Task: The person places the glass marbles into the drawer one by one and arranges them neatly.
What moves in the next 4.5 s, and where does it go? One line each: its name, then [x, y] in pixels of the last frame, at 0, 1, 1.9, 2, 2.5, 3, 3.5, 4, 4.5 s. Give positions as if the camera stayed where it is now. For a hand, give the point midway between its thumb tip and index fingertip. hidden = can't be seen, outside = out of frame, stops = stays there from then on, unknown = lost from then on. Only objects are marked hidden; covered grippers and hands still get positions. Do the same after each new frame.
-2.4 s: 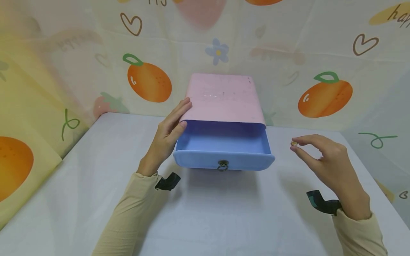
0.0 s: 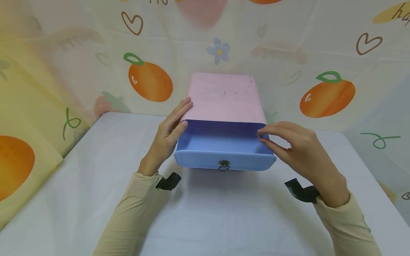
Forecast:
amber glass marble: [260, 135] [246, 137] [244, 144] [244, 145] hidden hidden hidden hidden hidden
right hand: [255, 139] [242, 141] [240, 146] [240, 147] [244, 144] [256, 144] [266, 145] [273, 149] [279, 148]

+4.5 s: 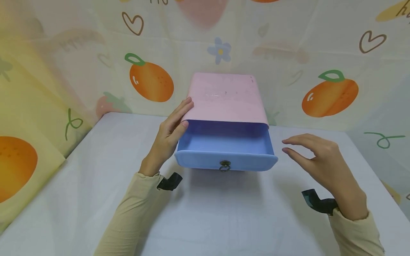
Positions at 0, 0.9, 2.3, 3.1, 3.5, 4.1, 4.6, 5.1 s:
right hand: [280, 149] [289, 147] [309, 146] [317, 152] [316, 156] [317, 159] [317, 162] [317, 164]

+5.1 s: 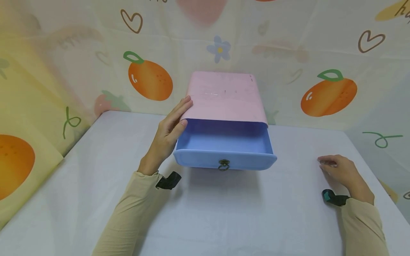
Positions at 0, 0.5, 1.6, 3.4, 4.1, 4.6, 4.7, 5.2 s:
clear glass marble: [319, 162] [318, 162] [315, 157] [310, 144] [306, 142] [305, 143] [304, 143] [296, 142]
right hand: [315, 163] [314, 164] [308, 159] [303, 145] [300, 143] [297, 144] [298, 144] [292, 144]

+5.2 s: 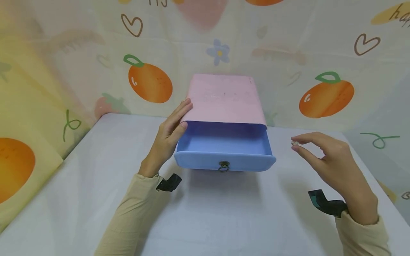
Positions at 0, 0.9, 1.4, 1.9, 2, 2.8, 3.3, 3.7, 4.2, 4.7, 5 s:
clear glass marble: [295, 143] [260, 134] [248, 134] [242, 137] [242, 138] [237, 148] hidden hidden hidden hidden hidden
right hand: [290, 145] [256, 139] [244, 138] [238, 141] [237, 142] [239, 140] [251, 140] [253, 149] [249, 168] [234, 177] [228, 178]

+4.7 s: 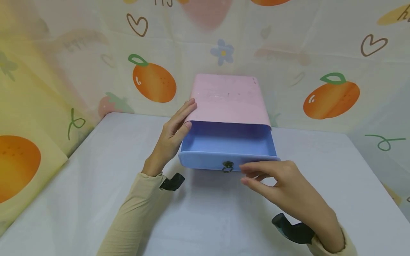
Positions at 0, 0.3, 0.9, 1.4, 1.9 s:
blue drawer with ring pull: [229, 149] [229, 149] [228, 145] [228, 140] hidden
right hand: [238, 178] [232, 179] [226, 171] [228, 161] unknown

